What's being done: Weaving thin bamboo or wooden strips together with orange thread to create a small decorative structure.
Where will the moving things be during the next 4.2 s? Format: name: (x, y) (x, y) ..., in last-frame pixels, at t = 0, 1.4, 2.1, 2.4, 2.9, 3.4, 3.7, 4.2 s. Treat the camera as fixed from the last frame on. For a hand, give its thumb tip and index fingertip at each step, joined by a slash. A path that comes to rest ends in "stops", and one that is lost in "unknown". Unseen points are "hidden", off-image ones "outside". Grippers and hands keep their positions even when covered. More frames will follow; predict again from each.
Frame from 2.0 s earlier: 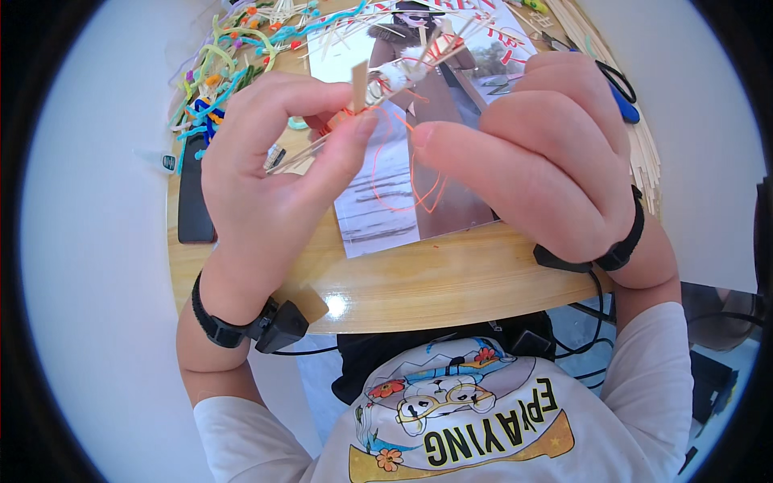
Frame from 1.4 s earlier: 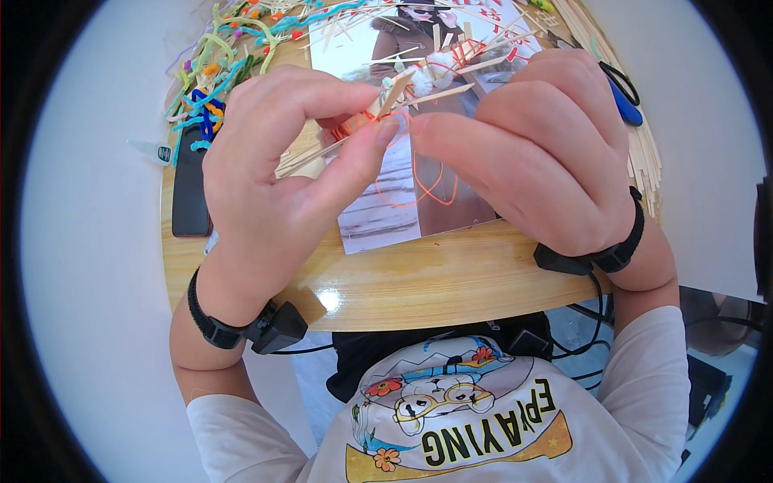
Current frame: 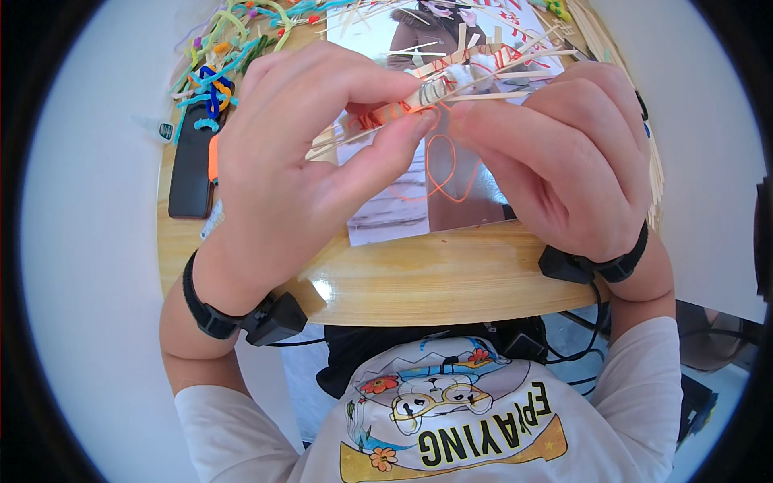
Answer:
woven bamboo lattice: (435, 80) hidden (429, 59) (429, 55) (437, 56) (453, 54) (444, 69) (471, 127)
length of orange thread: (435, 169) hidden (438, 180) (440, 185) (438, 187) (433, 190) (425, 188) (498, 187)
right hand: (476, 122)/(479, 111) (456, 134)/(479, 87) (441, 121)/(418, 116) (447, 128)/(427, 123) (454, 153)/(412, 125) (434, 140)/(420, 103) (527, 214)/(522, 211) (545, 184)/(545, 169)

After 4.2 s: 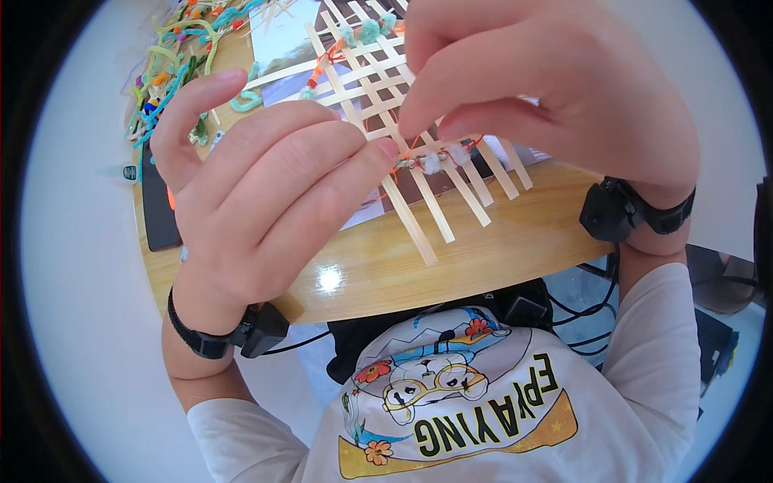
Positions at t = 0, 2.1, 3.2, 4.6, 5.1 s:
woven bamboo lattice: (380, 87) (322, 43) (338, 39) (377, 63) (361, 47)
length of orange thread: (417, 147) (485, 146) (359, 70) (340, 103) (337, 111)
left hand: (346, 164)/(372, 156) (275, 105)/(291, 81) (315, 108)/(314, 84) (294, 84)/(300, 64) (269, 89)/(275, 80)
right hand: (478, 129)/(474, 110) outside (399, 83)/(403, 98) (404, 140)/(387, 140) (400, 152)/(387, 144)

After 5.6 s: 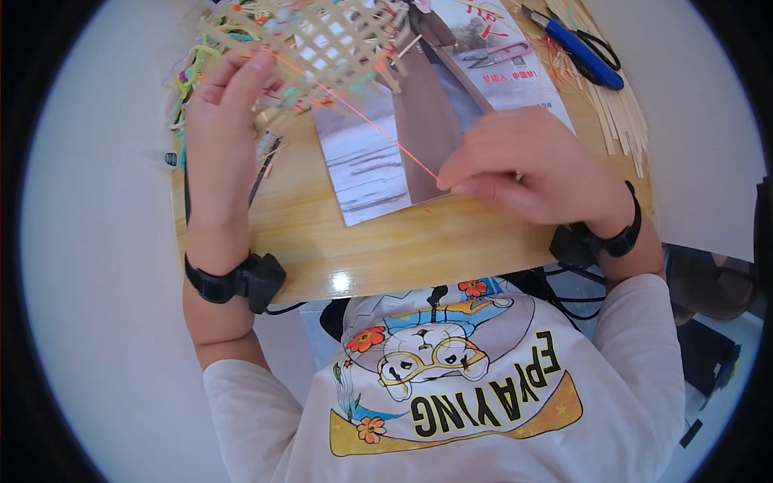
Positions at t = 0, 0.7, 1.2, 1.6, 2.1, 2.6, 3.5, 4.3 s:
woven bamboo lattice: (326, 46) (309, 48) (324, 51) (332, 52) (242, 61) (336, 48) (331, 72) (349, 80)
length of orange thread: (360, 117) (391, 151) (377, 150) (391, 151) (482, 103) (428, 119) (365, 136) (379, 145)
left hand: (262, 58)/(275, 54) (253, 63)/(252, 50) (269, 66)/(269, 52) (287, 79)/(283, 74) (203, 71)/(209, 75) (295, 86)/(285, 79) (314, 103)/(294, 103) (340, 108)/(320, 102)
right hand: (463, 186)/(458, 186) (456, 185)/(450, 174) (454, 203)/(456, 195) (521, 100)/(528, 101) unknown

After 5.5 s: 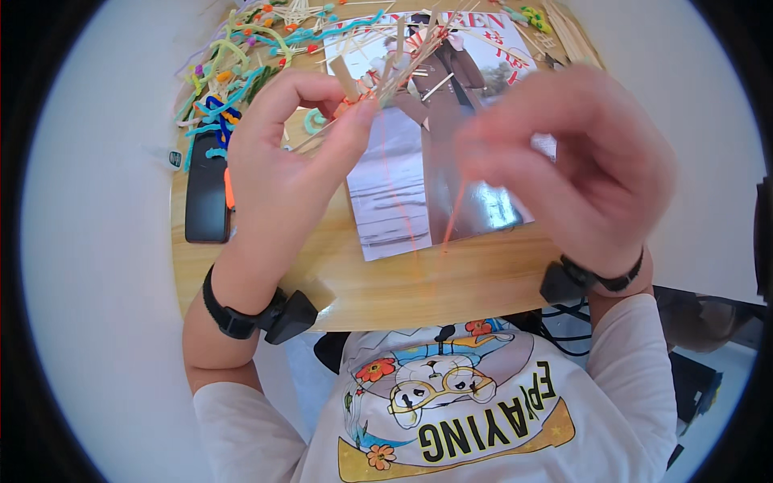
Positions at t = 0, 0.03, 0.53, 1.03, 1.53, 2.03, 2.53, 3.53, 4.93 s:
woven bamboo lattice: (389, 75) (387, 76) (390, 80) (388, 79) (390, 80) (399, 73) (397, 80) (395, 88) (400, 61)
length of orange thread: (449, 223) (435, 234) (405, 221) (407, 224) (406, 217) (413, 216) (411, 220) stops
left hand: (363, 111)/(338, 106) (363, 110)/(339, 104) (370, 110)/(348, 103) (371, 111)/(350, 102) (371, 113)/(347, 104) (372, 113)/(351, 102) (377, 114)/(357, 98) (375, 125)/(359, 103) (368, 144)/(376, 118)
right hand: (459, 232)/(449, 200) (456, 176)/(455, 148) (430, 113)/(428, 96) (435, 129)/(423, 118) (418, 132)/(409, 136) (426, 118)/(412, 101) (425, 118)/(422, 107) (409, 128)/(420, 101) (430, 137)/(415, 94)

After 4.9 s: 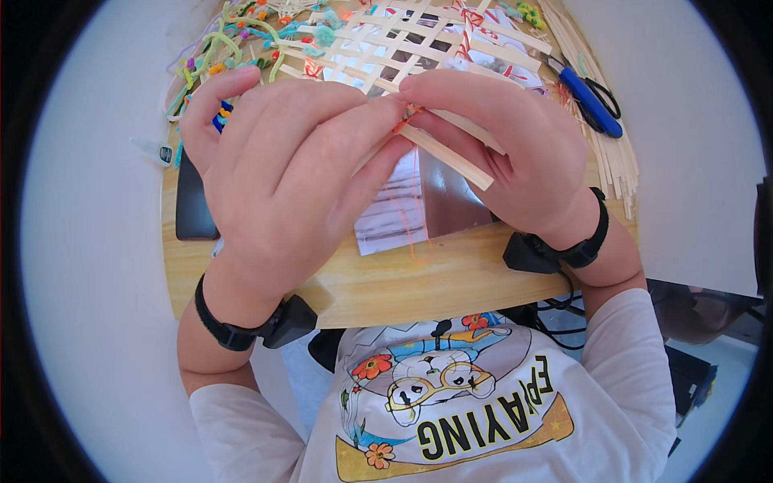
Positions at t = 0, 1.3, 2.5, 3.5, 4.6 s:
woven bamboo lattice: (399, 54) (399, 86) (430, 107) (420, 121) (401, 111)
length of orange thread: (411, 217) (415, 244) (456, 187) (431, 176) (260, 74)
left hand: (365, 137)/(375, 110) (382, 160)/(398, 146) (401, 196)/(425, 174) (386, 182)/(392, 169) (88, 86)/(91, 82)
right hand: (427, 130)/(414, 87) (442, 166)/(418, 135) (452, 181)/(427, 159) (443, 197)/(420, 162) (447, 117)/(439, 94)

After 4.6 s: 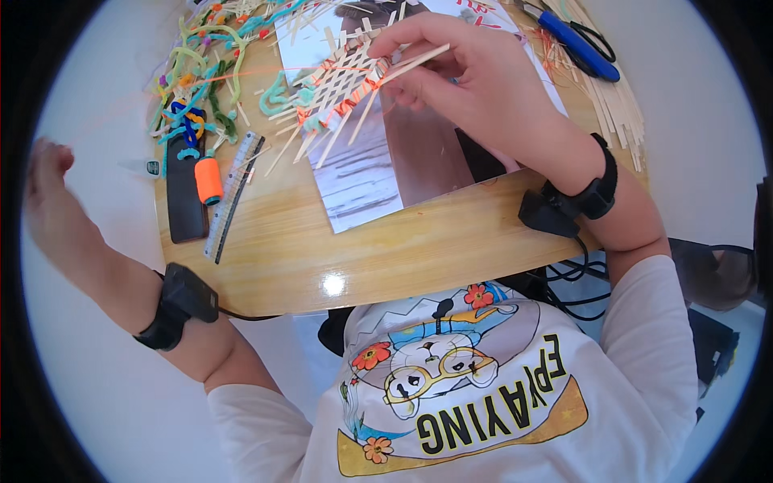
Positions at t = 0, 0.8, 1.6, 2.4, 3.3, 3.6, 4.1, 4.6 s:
woven bamboo lattice: (342, 82) (341, 67) (362, 48) (351, 63) (374, 68) (401, 102) (394, 116) (387, 130)
length of orange thread: (217, 78) (348, 46) outside (329, 50) (298, 41) (334, 93) (401, 174) (416, 203)
left hand: (60, 136)/(63, 131) (332, 54)/(357, 15) outside (316, 28)/(320, 27) (273, 6)/(252, 31) (305, 50)/(276, 74) (379, 191)/(352, 200) (450, 290)/(430, 278)
right hand: (394, 77)/(380, 55) (410, 23)/(405, 29) (408, 35)/(402, 38) (383, 8)/(398, 7) (423, 36)/(423, 47) (450, 163)/(438, 143) (429, 163)/(422, 149) (422, 172)/(420, 166)

